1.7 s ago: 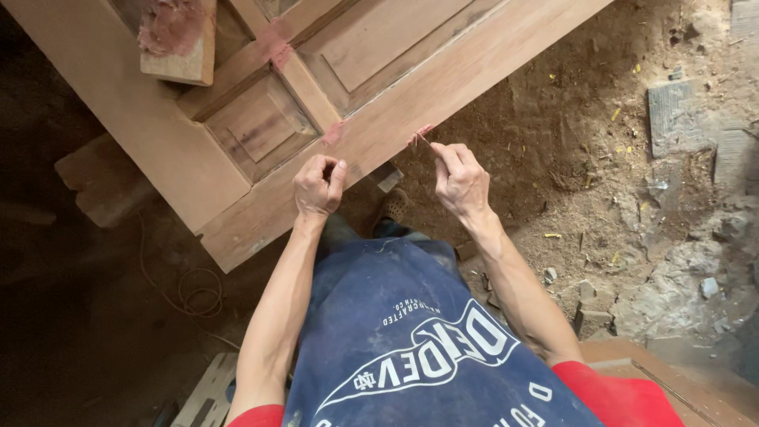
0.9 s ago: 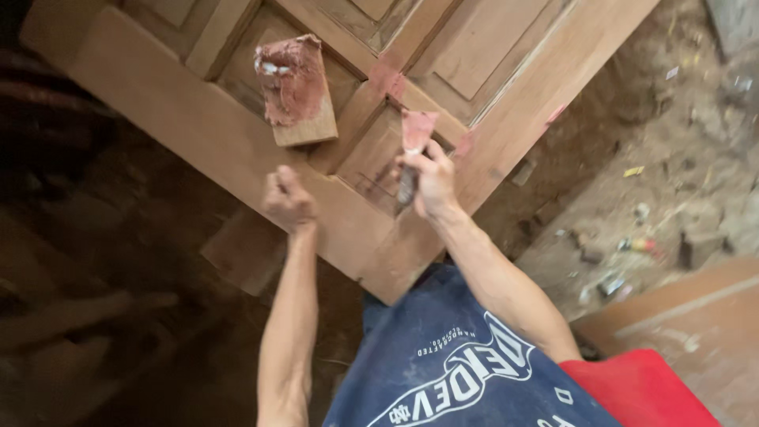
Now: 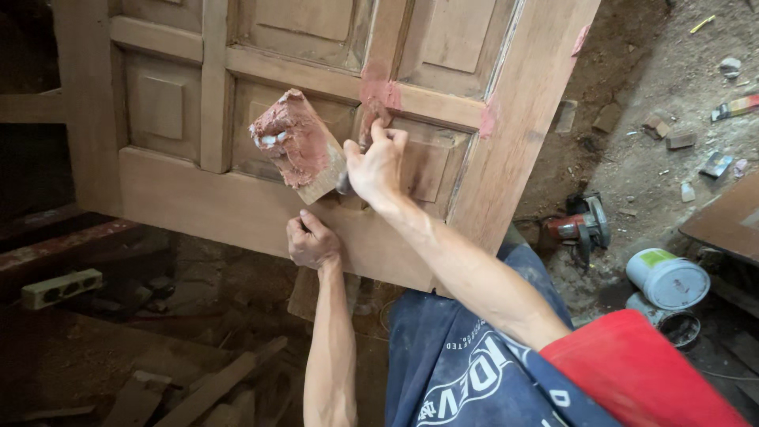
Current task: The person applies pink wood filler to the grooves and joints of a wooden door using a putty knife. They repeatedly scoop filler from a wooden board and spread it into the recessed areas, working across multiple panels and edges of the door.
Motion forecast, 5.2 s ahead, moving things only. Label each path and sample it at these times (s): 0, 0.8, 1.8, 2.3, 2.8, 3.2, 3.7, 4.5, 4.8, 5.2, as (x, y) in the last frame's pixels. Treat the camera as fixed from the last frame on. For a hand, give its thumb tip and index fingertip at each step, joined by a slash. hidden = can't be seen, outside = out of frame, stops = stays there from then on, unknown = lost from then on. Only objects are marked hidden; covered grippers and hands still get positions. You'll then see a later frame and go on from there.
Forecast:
putty knife with dark handle: (361, 147) (409, 126) (452, 135) (593, 33) (424, 110) (423, 117) (422, 112) (388, 104) (370, 105) (395, 56)
right hand: (349, 142)/(378, 121) (414, 142)/(404, 115) (452, 145)/(432, 137) (601, 40)/(592, 25) (431, 123)/(415, 97) (440, 127)/(411, 117) (433, 129)/(417, 119) (400, 112)/(375, 107) (380, 108)/(365, 106) (394, 44)/(363, 25)

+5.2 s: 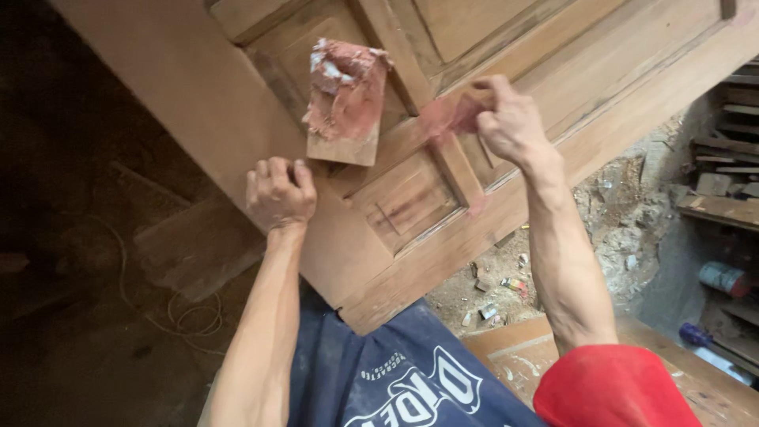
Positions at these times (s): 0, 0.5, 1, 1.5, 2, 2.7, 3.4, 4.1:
putty knife with dark handle: (478, 116) (442, 138) (453, 151) (473, 132) (465, 128) (457, 148) (445, 144) (482, 165)
right hand: (489, 110)/(476, 75) (456, 136)/(438, 99) (437, 147)/(412, 104) (439, 142)/(414, 108) (444, 139)/(409, 109) (463, 176)/(456, 139) (446, 164)/(446, 141) (490, 154)/(482, 147)

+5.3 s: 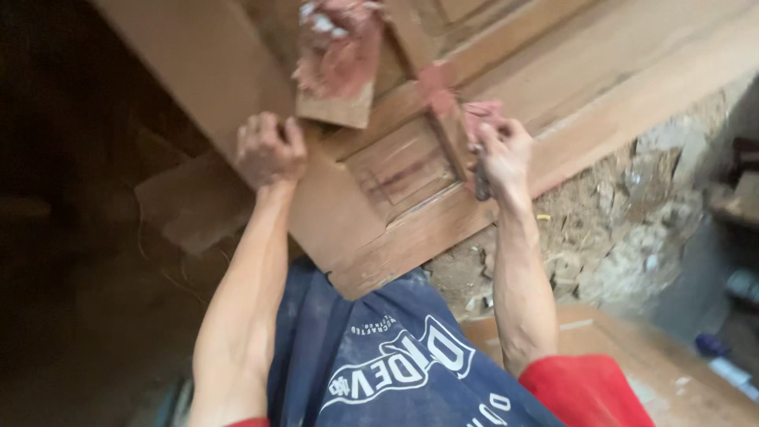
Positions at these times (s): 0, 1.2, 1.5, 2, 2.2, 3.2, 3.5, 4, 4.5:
putty knife with dark handle: (483, 142) (370, 100) (393, 237) (384, 266) (372, 267) (360, 275) (344, 288) (378, 258) (326, 294)
left hand: (291, 123)/(280, 129) (320, 128)/(296, 104) (325, 124)/(295, 102) (308, 181)/(294, 166) (308, 184)/(296, 169) (306, 184)/(296, 173) (302, 187)/(297, 175) stops
right hand: (483, 126)/(484, 126) (367, 110)/(381, 92) (401, 248)/(392, 230) (394, 292)/(379, 266) (377, 291)/(357, 267) (367, 296)/(346, 275) (342, 305)/(334, 292) (377, 263)/(370, 260) (321, 311)/(315, 289)

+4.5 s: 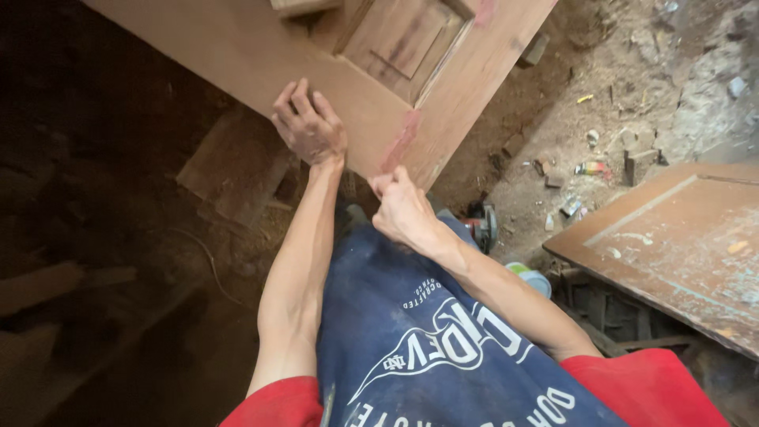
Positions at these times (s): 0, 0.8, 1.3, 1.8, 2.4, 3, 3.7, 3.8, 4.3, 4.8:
putty knife with dark handle: (383, 187) (408, 133) (434, 139) (425, 148) (432, 144) (413, 168) (402, 180) (410, 178) (425, 182) (409, 217)
right hand: (386, 206)/(371, 188) (404, 157)/(412, 144) (444, 129)/(433, 97) (435, 141)/(417, 105) (441, 131)/(421, 120) (425, 171)/(402, 151) (432, 209)/(399, 172) (425, 219)/(414, 170) (434, 217)/(426, 189) (408, 230)/(414, 214)

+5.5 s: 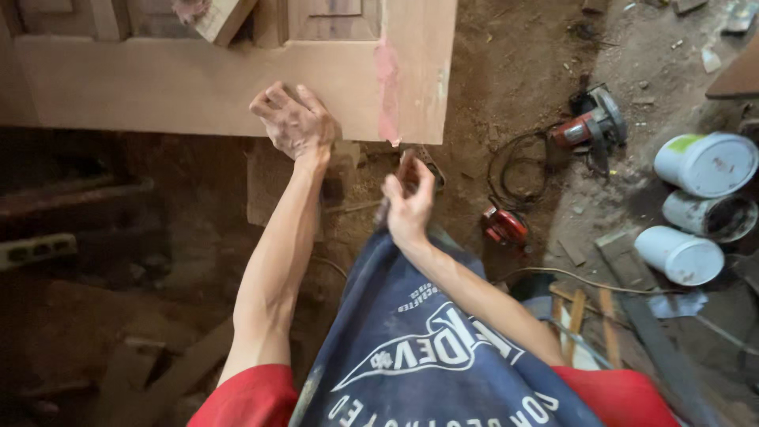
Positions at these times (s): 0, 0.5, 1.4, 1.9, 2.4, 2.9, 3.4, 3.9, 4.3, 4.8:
putty knife with dark handle: (396, 187) (366, 172) (430, 65) outside outside (275, 8) (278, 30) (264, 30) (292, 36) (286, 45)
wooden board with pink filler: (217, 13) (217, 13) outside outside outside (167, 78) (163, 79) (162, 79) (167, 78) (178, 79)
left hand: (303, 90)/(281, 90) (306, 88)/(284, 89) outside/(196, 16) (298, 12)/(235, 23) (302, 9)/(248, 31) (239, 71)/(208, 108) (232, 68)/(205, 107) (233, 69)/(207, 106) (231, 69)/(207, 106) (238, 68)/(209, 107)
right hand: (389, 184)/(409, 167) (355, 163)/(378, 156) (414, 50)/(414, 34) outside outside outside/(275, 9) (312, 17)/(288, 26) (280, 41)/(270, 54) (307, 32)/(302, 55) (311, 44)/(303, 66)

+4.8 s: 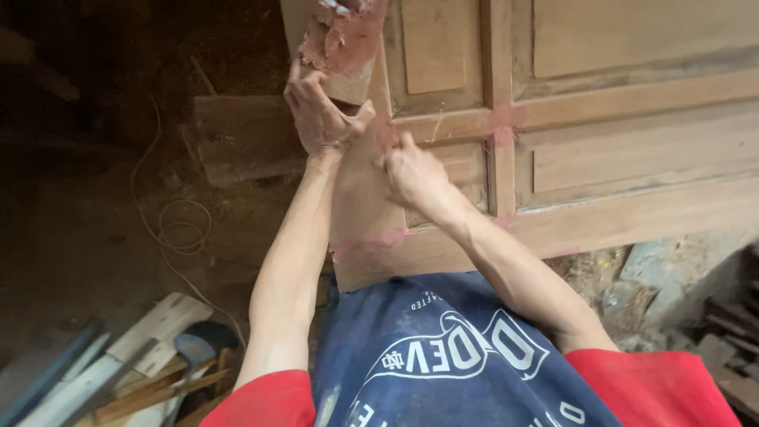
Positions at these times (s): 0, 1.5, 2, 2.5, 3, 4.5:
putty knife with dark handle: (391, 154) (480, 262) (469, 266) (466, 275) (470, 311) (469, 286)
left hand: (365, 99)/(322, 75) (392, 171)/(376, 170) (393, 166)/(378, 164) (390, 166)/(378, 165) (386, 174)/(374, 172) (380, 166)/(369, 167)
right hand: (395, 181)/(377, 168) (472, 272)/(484, 267) (457, 276)/(463, 270) (451, 287)/(455, 281) (465, 312)/(470, 312) (469, 299)/(472, 293)

